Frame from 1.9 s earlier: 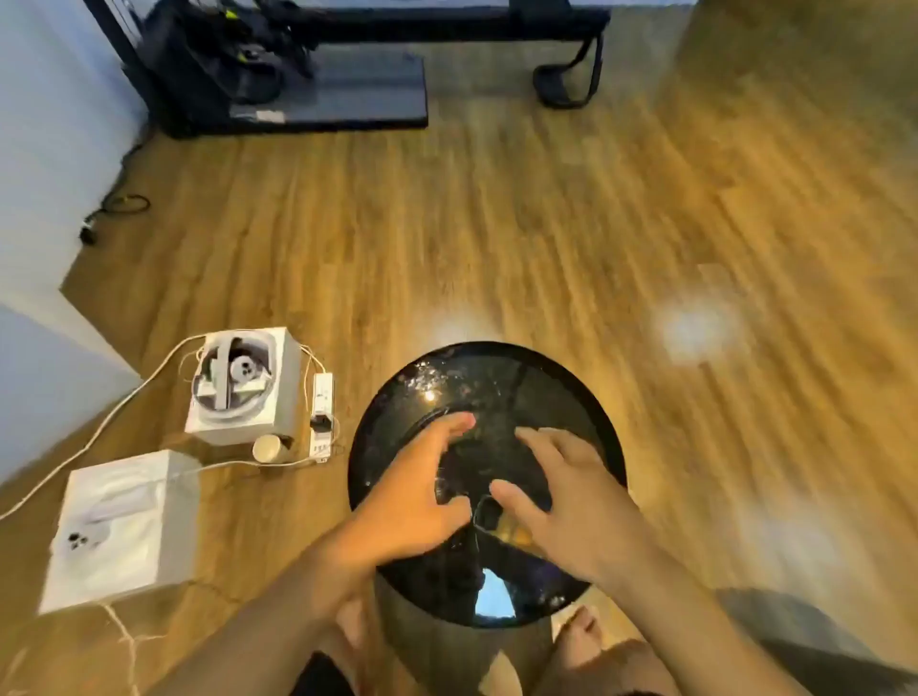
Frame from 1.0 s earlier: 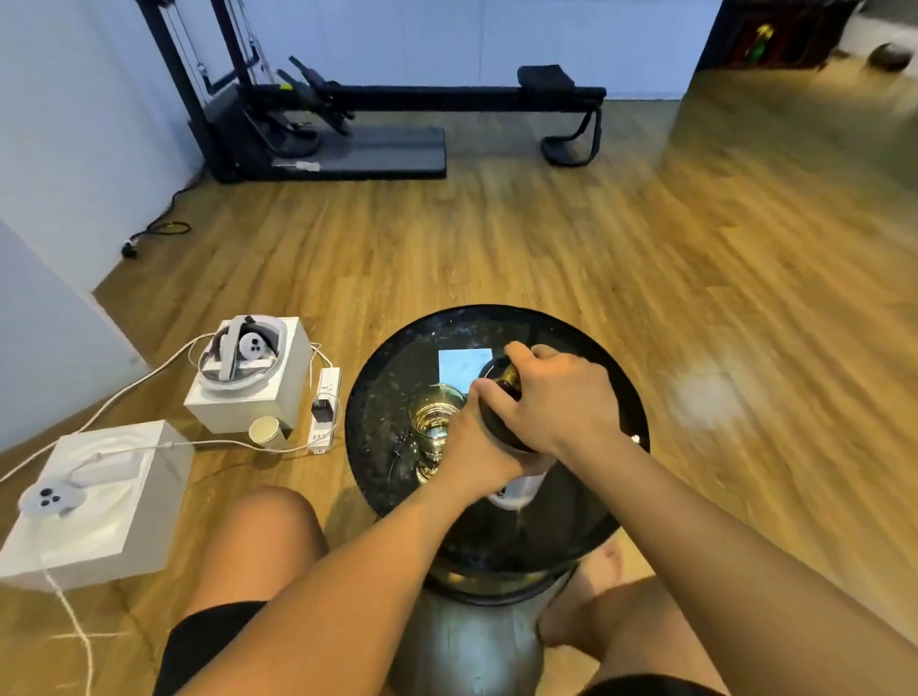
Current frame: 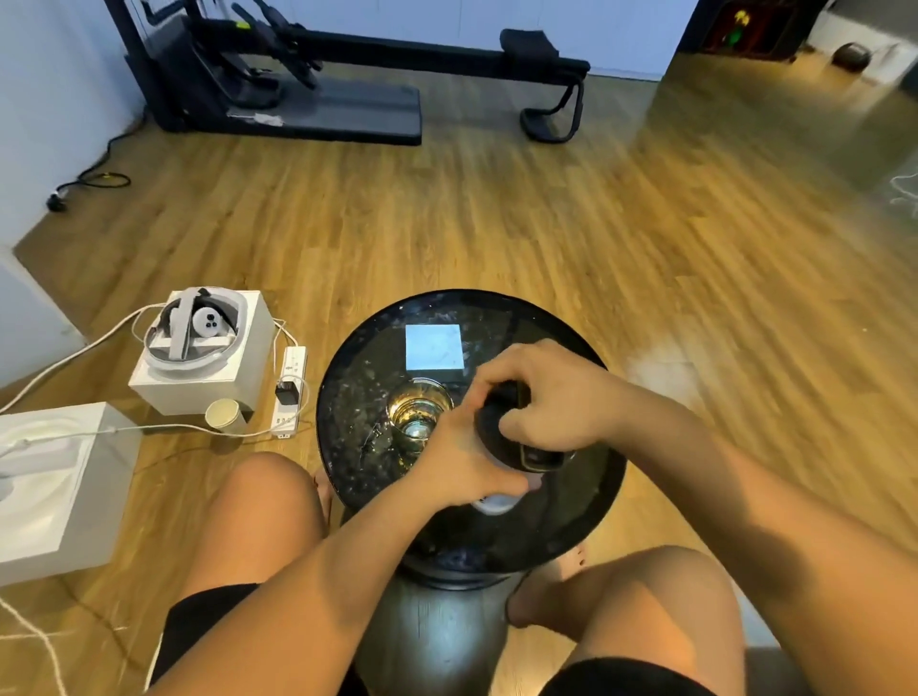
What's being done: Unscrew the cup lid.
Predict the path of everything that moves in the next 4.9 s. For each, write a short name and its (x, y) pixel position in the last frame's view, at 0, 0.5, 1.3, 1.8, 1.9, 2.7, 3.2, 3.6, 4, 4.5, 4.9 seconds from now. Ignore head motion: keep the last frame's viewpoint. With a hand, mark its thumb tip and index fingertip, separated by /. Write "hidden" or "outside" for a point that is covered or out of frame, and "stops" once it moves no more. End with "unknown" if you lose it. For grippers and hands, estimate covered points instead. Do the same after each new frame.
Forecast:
left hand: (535, 480)/(515, 412) (535, 489)/(523, 408) (529, 483)/(510, 415) (541, 482)/(511, 406) (539, 481)/(510, 400) (518, 489)/(502, 416) (543, 479)/(507, 405) stops
right hand: (490, 411)/(472, 398) (485, 425)/(454, 416) (495, 421)/(484, 406) (495, 404)/(497, 354) (499, 416)/(482, 374) (469, 415)/(449, 393) (483, 408)/(467, 366) (474, 395)/(504, 361) (471, 406)/(500, 345) (473, 388)/(499, 364) (484, 387)/(520, 358)

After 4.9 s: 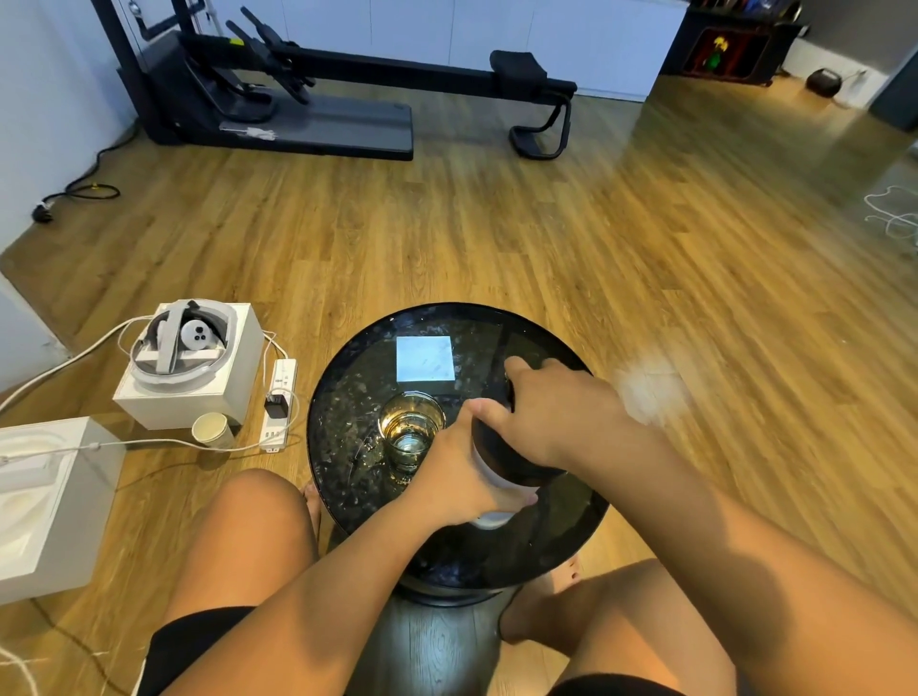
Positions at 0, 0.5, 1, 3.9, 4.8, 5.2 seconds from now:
translucent plastic shaker cup: (502, 491) (502, 491) (503, 492) (511, 517) (500, 514) (499, 517)
black lid with gold flip cap: (518, 439) (517, 435) (521, 437) (527, 455) (523, 453) (522, 462)
left hand: (536, 494)/(503, 426) (534, 497)/(498, 420) (535, 495)/(507, 420) (538, 533)/(506, 463) (536, 514)/(501, 417) (536, 515)/(502, 426)
right hand: (476, 402)/(511, 372) (472, 455)/(465, 392) (473, 427)/(472, 365) (466, 465)/(480, 397) (482, 461)/(495, 392) (501, 495)/(465, 385)

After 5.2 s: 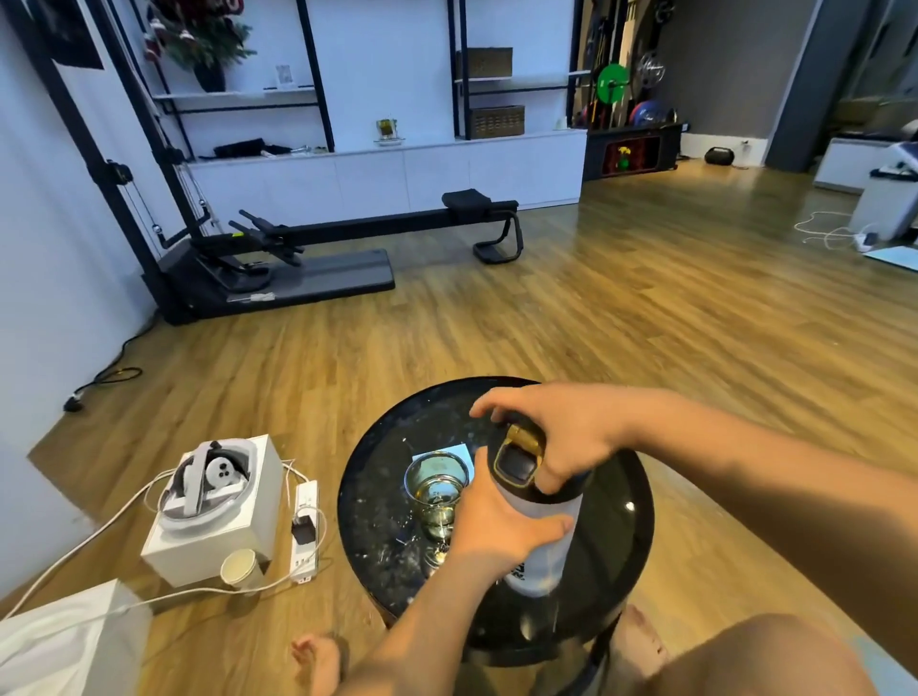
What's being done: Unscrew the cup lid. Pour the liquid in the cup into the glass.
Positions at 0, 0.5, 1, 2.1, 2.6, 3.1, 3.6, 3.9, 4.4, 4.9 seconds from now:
translucent plastic shaker cup: (538, 537) (538, 536) (537, 534) (534, 532) (536, 535) (535, 534) (536, 534) (538, 511) (532, 511) (469, 517)
black lid with gold flip cap: (538, 458) (539, 455) (539, 461) (538, 457) (538, 456) (540, 459) (537, 454) (557, 395) (601, 468) (551, 472)
left hand: (572, 523)/(517, 449) (572, 525)/(512, 450) (574, 524)/(513, 450) (572, 526)/(516, 453) (574, 527)/(517, 454) (575, 526)/(515, 454) (577, 526)/(500, 448) (573, 531)/(520, 463) (571, 550)/(499, 467) (505, 545)/(433, 479)
right hand: (526, 491)/(471, 406) (497, 463)/(478, 399) (483, 443)/(503, 408) (490, 449)/(500, 396) (517, 481)/(471, 393) (485, 456)/(490, 390) (516, 498)/(485, 395) (545, 422)/(531, 332) (570, 479)/(606, 458) (536, 505)/(560, 465)

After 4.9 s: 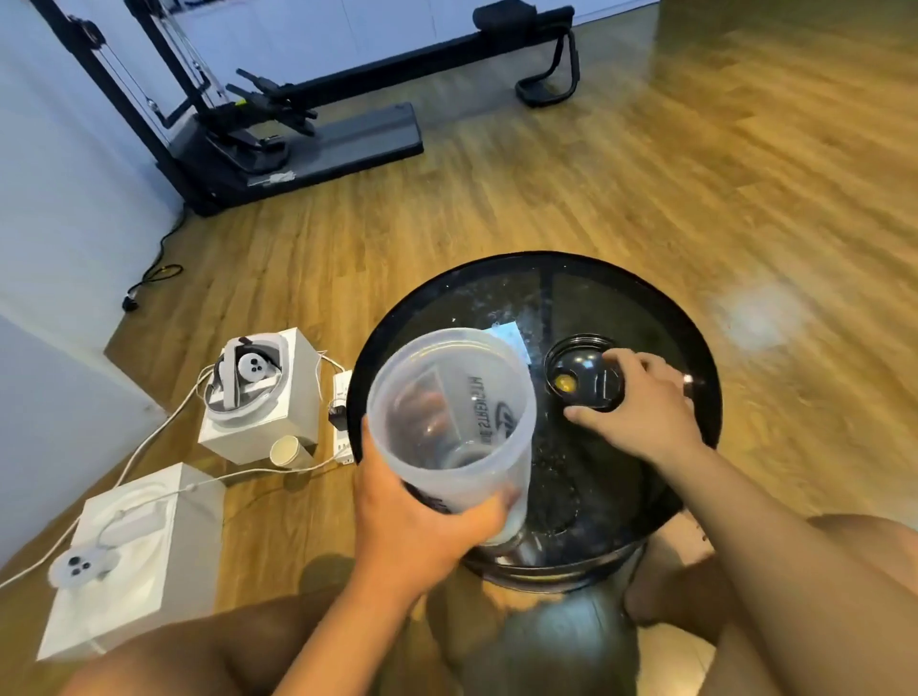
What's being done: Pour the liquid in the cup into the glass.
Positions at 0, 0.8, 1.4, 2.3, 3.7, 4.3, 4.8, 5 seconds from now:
translucent plastic shaker cup: (462, 448) (314, 416) (314, 418) (302, 412) (297, 400) stops
left hand: (505, 487)/(419, 397) (360, 460)/(306, 368) (360, 454)/(334, 360) (354, 439)/(337, 346) (352, 433)/(337, 337) stops
right hand: (565, 412)/(601, 362) (572, 466)/(584, 442) (564, 468)/(573, 446) (559, 467)/(567, 432) (555, 466)/(564, 422) (555, 465)/(566, 415) stops

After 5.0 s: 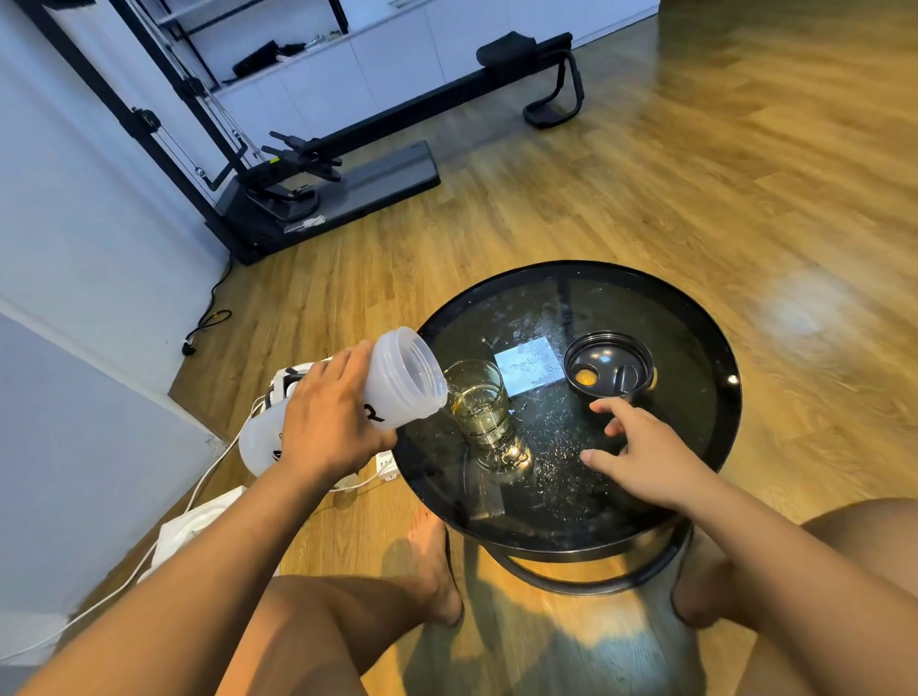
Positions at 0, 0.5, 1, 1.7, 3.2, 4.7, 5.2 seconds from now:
right hand: (578, 455)/(586, 407) (579, 453)/(585, 407) (577, 454)/(582, 409) (576, 456)/(581, 413) (576, 459)/(578, 425) stops

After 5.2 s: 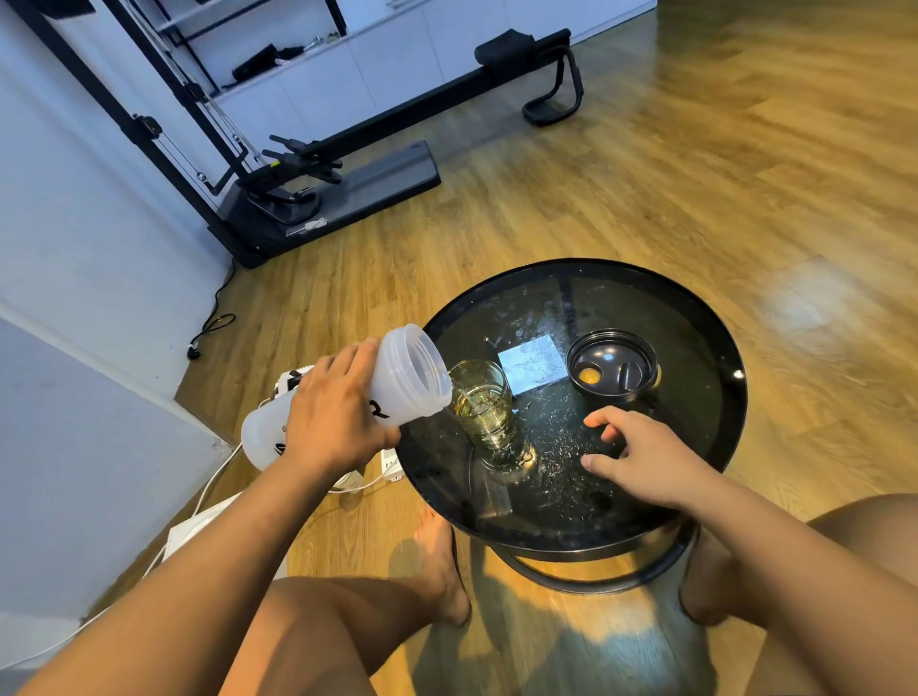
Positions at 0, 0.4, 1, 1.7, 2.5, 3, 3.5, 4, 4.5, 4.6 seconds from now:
translucent plastic shaker cup: (349, 399) (348, 398) (347, 398) (345, 397) (344, 391) (342, 389) stops
left hand: (395, 435)/(377, 345) (395, 432)/(377, 343) (397, 433)/(378, 344) (397, 430)/(376, 341) (396, 426)/(376, 334) stops

